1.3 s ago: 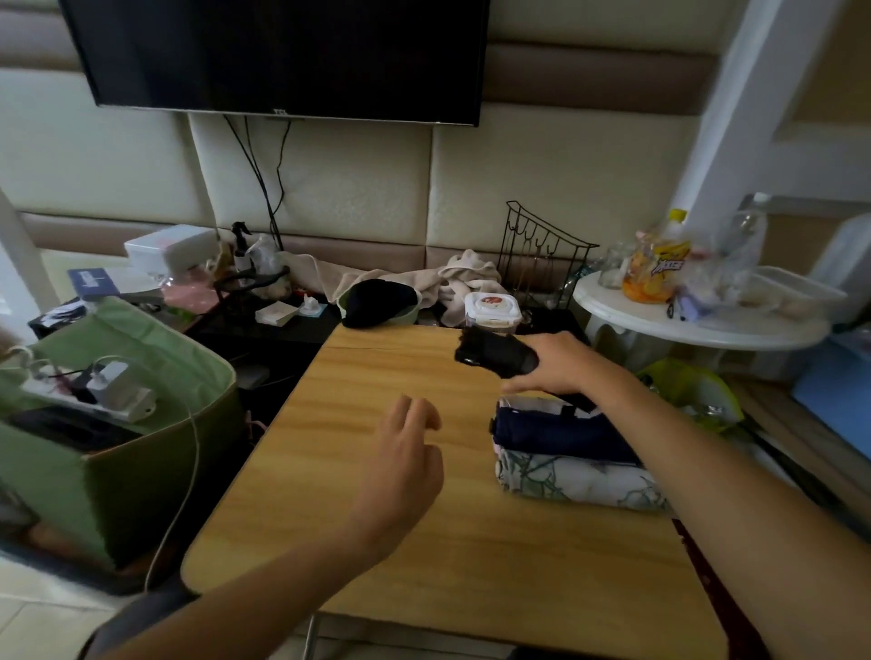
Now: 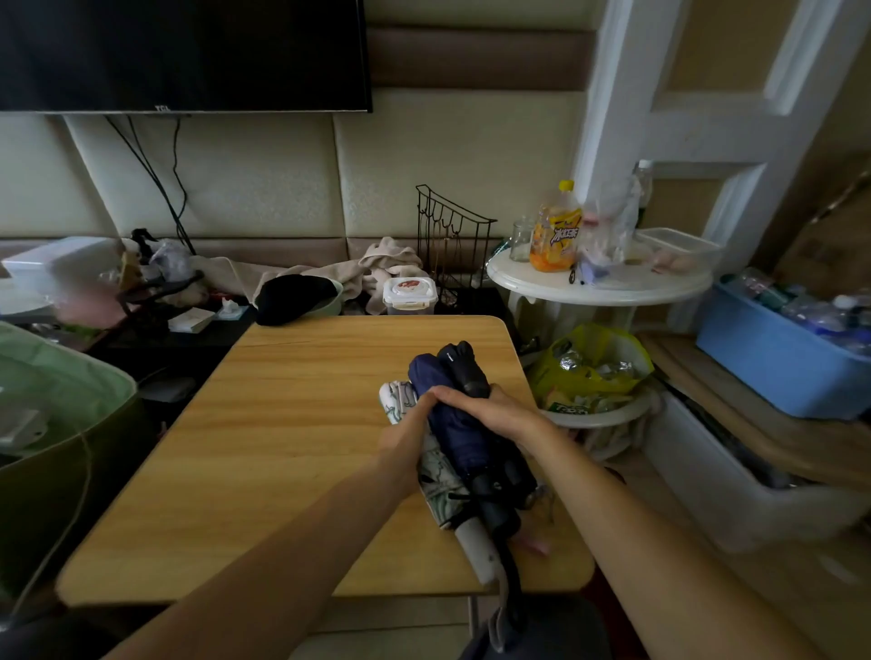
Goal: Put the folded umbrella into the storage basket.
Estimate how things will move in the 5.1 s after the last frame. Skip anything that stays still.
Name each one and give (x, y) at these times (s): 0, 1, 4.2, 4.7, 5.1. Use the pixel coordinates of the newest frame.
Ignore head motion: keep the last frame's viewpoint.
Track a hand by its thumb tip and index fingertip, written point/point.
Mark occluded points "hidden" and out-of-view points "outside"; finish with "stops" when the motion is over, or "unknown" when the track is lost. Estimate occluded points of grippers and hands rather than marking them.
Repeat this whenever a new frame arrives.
bundle of folded umbrellas: (456, 435) (523, 476) (562, 576) stops
black folded umbrella: (490, 415) (571, 449) (600, 560) stops
left hand: (449, 394)/(450, 415) (497, 439)/(505, 438) unknown
right hand: (430, 390)/(467, 394) (499, 432)/(545, 414) (588, 605)/(587, 568) (590, 605)/(598, 581) (572, 617)/(574, 562)

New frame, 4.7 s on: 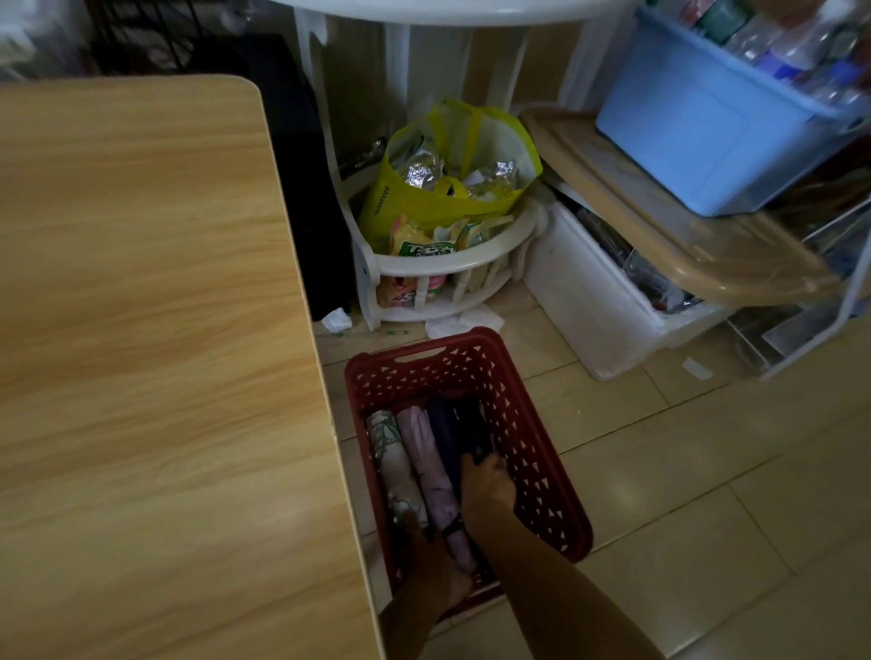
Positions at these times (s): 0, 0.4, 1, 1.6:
black folded umbrella: (476, 442) (477, 447) (477, 447) (480, 459)
right hand: (463, 495)/(473, 462) (443, 513)/(444, 447) (442, 498)/(435, 469) (473, 539)/(467, 471)

